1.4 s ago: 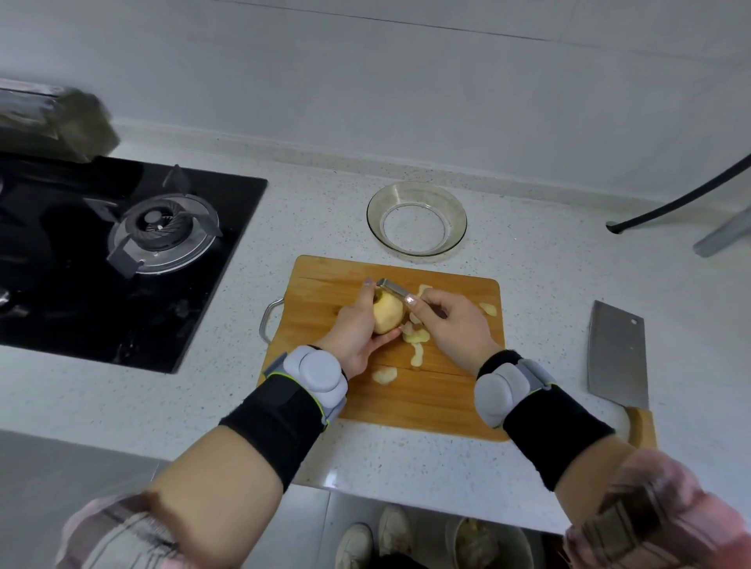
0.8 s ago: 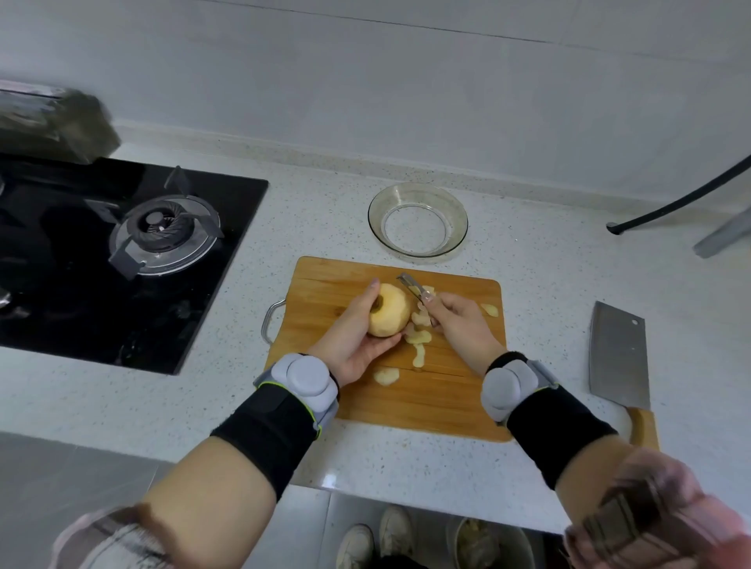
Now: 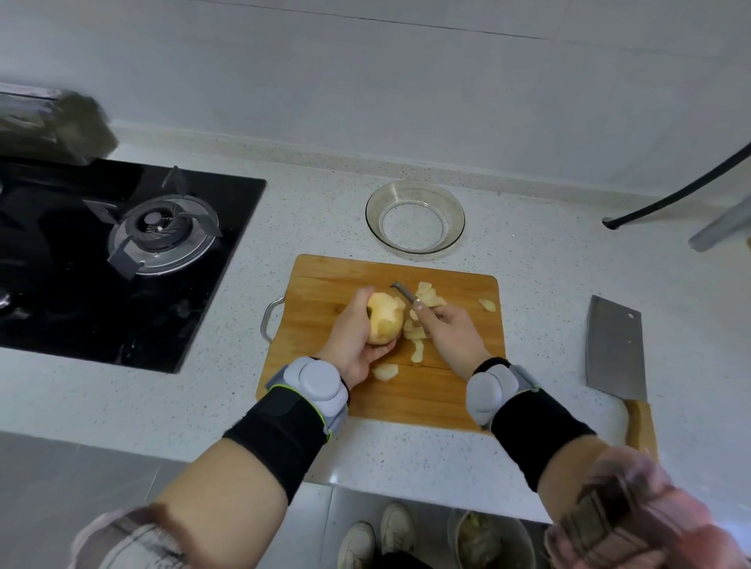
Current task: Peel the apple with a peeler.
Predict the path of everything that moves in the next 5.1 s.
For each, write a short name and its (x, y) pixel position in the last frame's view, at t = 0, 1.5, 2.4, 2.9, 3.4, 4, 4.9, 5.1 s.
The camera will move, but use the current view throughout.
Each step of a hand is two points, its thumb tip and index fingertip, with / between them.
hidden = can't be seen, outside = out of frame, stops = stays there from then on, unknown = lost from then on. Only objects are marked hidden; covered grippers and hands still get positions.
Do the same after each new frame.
metal peeler: (410, 297) (407, 289) (394, 300) (401, 298) (399, 298) (397, 302) (388, 301) (385, 303)
left hand: (374, 287)/(383, 303) (367, 279)/(393, 301) (374, 284)/(396, 302) (375, 274)/(397, 291) (373, 283)/(400, 306) (377, 288)/(395, 298) (372, 279)/(391, 293) (374, 276)/(395, 291)
right hand: (413, 300)/(427, 333) (413, 295)/(423, 327) (404, 301)/(411, 330) (406, 299)/(415, 336) (406, 300)/(410, 323) (403, 300)/(409, 329) (393, 299)/(397, 333) (391, 303)/(398, 332)

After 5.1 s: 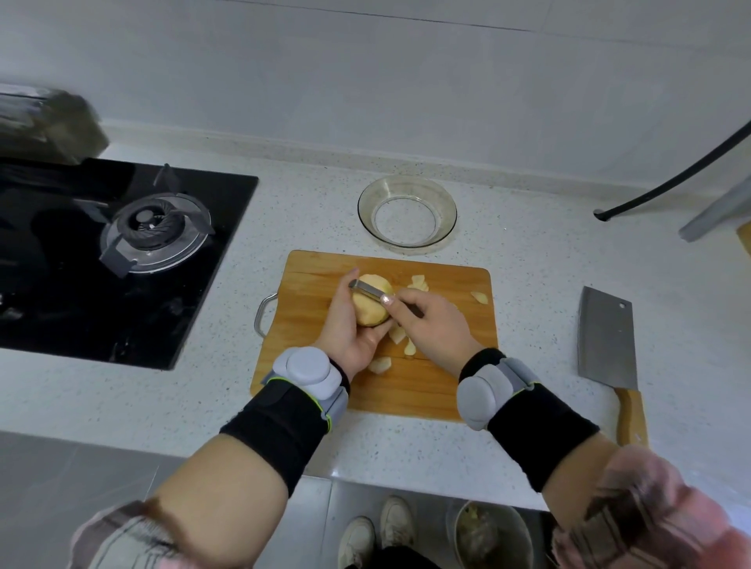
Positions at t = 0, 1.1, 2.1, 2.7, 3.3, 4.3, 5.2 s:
metal peeler: (377, 294) (402, 288) (386, 304) (409, 288) (412, 285) (382, 288) (392, 289)
left hand: (366, 268)/(387, 283) (373, 277)/(388, 288) (356, 264)/(389, 292) (370, 276)/(380, 289) (372, 280)/(380, 295) (358, 266)/(384, 282) (361, 280)/(387, 301)
right hand: (383, 294)/(390, 323) (407, 291)/(422, 323) (395, 304)/(406, 332) (414, 288)/(426, 322) (415, 284)/(426, 316) (386, 290)/(387, 319) (396, 292)/(412, 321)

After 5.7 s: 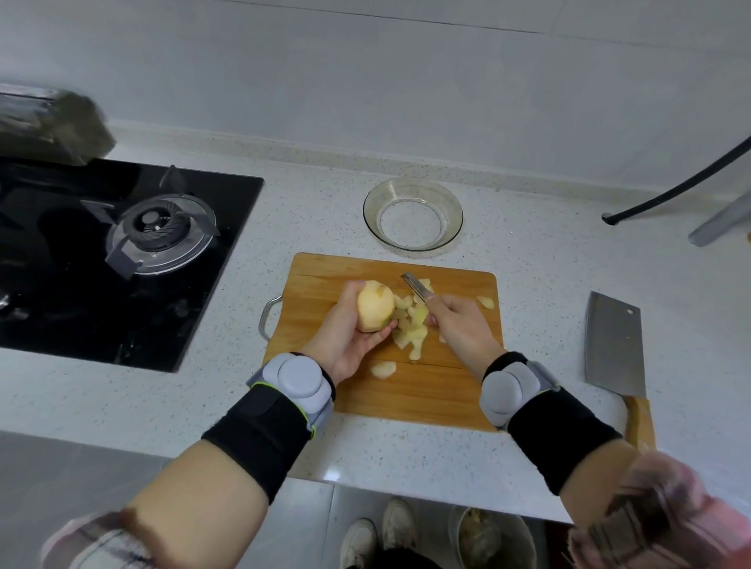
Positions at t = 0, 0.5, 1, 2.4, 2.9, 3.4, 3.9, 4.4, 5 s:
metal peeler: (422, 291) (392, 300) (394, 302) (393, 305) (393, 303) (388, 302) (410, 299) (378, 305) (385, 295)
left hand: (372, 281)/(386, 296) (364, 279)/(390, 301) (365, 282)/(385, 298) (369, 278)/(397, 298) (365, 274)/(388, 291) (357, 276)/(383, 292) (354, 282)/(374, 295) (350, 272)/(377, 291) (348, 278)/(377, 288)
right hand: (424, 292)/(428, 324) (390, 302)/(387, 322) (400, 305)/(415, 334) (398, 312)/(415, 343) (397, 302)/(414, 337) (390, 298)/(409, 336) (407, 293)/(401, 327) (387, 304)/(402, 335) (391, 300)/(402, 332)

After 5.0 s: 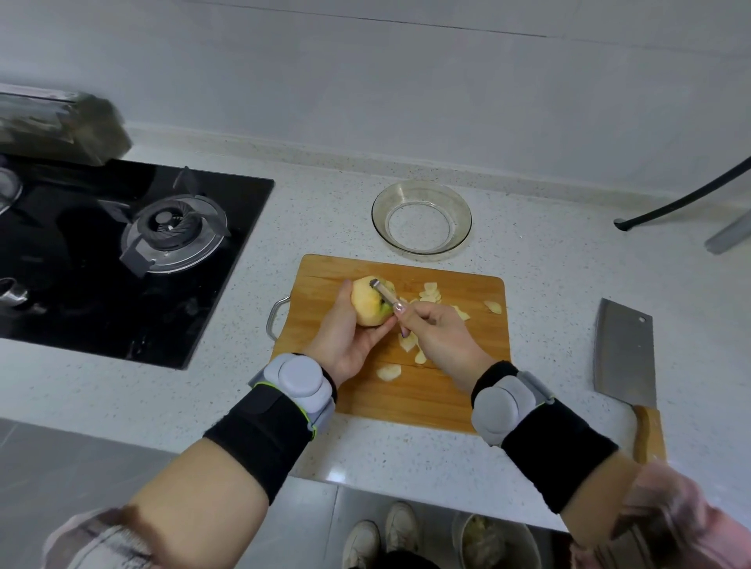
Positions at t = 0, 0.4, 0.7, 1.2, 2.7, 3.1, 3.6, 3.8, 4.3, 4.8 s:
yellow apple: (372, 302) (379, 303) (373, 307) (351, 303) (372, 295) (371, 295) (376, 301) (375, 292) stops
metal peeler: (391, 298) (397, 298) (393, 299) (402, 302) (377, 293) (414, 298) (390, 290) (390, 288) (381, 298) (408, 288)
left hand: (355, 280)/(384, 291) (364, 276)/(393, 290) (356, 283)/(387, 293) (347, 280)/(360, 291) (362, 266)/(383, 281) (371, 277)/(379, 284) (376, 276)/(386, 286) (386, 308)/(384, 278) (394, 326)/(390, 288) (397, 322)/(382, 279)
right hand: (397, 303)/(407, 336) (399, 300)/(414, 331) (400, 305)/(412, 336) (402, 299)/(431, 329) (385, 294)/(389, 327) (423, 297)/(416, 331) (401, 290)/(395, 326) (399, 287)/(407, 322) (386, 300)/(391, 326) (415, 292)/(416, 326)

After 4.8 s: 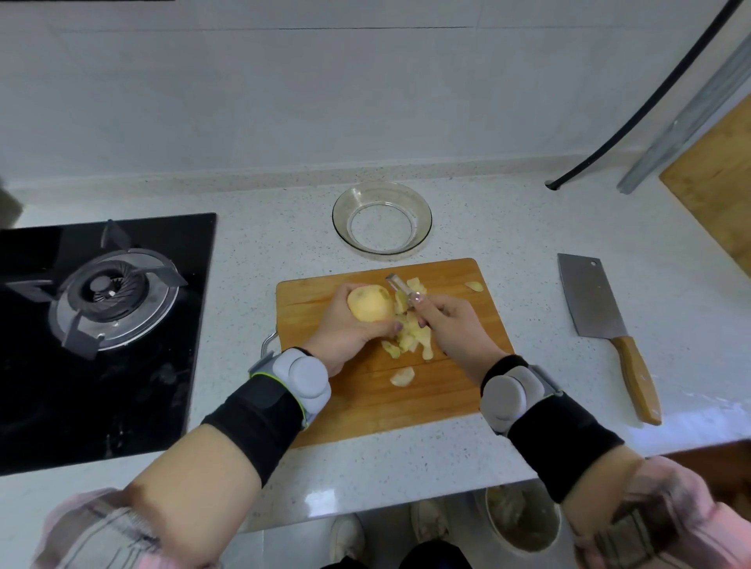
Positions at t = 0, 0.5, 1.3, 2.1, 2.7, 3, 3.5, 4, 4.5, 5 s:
metal peeler: (407, 291) (414, 303) (379, 314) (381, 306) (395, 302) (383, 312) (382, 304) (395, 294) (383, 293) (409, 292)
left hand: (403, 326)/(373, 288) (407, 330)/(383, 289) (397, 335)/(372, 297) (396, 326)/(368, 292) (397, 331)/(371, 297) (397, 343)/(380, 301) (397, 335)/(372, 301) (400, 338)/(369, 297) (394, 332)/(373, 288) (376, 337)/(370, 292)
right hand: (414, 293)/(426, 326) (418, 302)/(430, 335) (385, 312)/(403, 342) (390, 306)/(403, 338) (403, 301)/(418, 335) (391, 308)/(414, 339) (392, 303)/(412, 334) (400, 292)/(418, 324) (389, 293)/(404, 324) (393, 296)/(410, 315)

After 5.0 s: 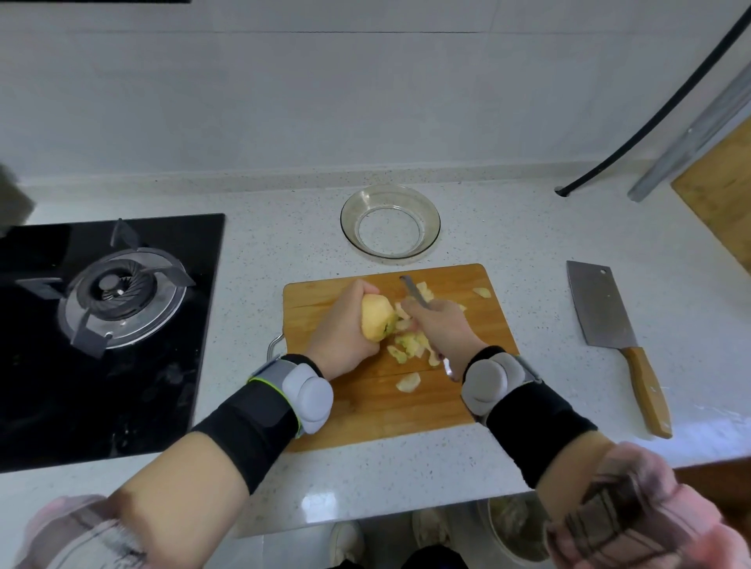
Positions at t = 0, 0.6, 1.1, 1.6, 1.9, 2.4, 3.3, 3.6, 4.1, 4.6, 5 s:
yellow apple: (378, 317) (367, 307) (363, 323) (365, 319) (371, 320) (363, 320) (356, 312) (359, 313) (345, 309) (354, 317) (327, 299)
metal peeler: (418, 297) (380, 316) (388, 304) (375, 323) (408, 301) (380, 304) (407, 299) (379, 311) (406, 312) (421, 308) (435, 301)
left hand: (384, 342)/(379, 296) (395, 334)/(372, 297) (388, 348)/(364, 312) (392, 345)/(362, 311) (395, 346)/(365, 308) (388, 343)/(356, 305) (383, 331)/(349, 297) (386, 336)/(356, 303) (370, 331)/(338, 292) (380, 345)/(355, 303) (351, 321)/(320, 286)
right hand: (401, 300)/(419, 320) (388, 311)/(397, 339) (395, 302)/(412, 335) (383, 317)/(404, 349) (413, 303)/(433, 330) (386, 304)/(401, 333) (415, 295)/(431, 324) (387, 308)/(407, 338) (412, 306)/(438, 333) (404, 337)/(415, 338) (419, 310)/(432, 334)

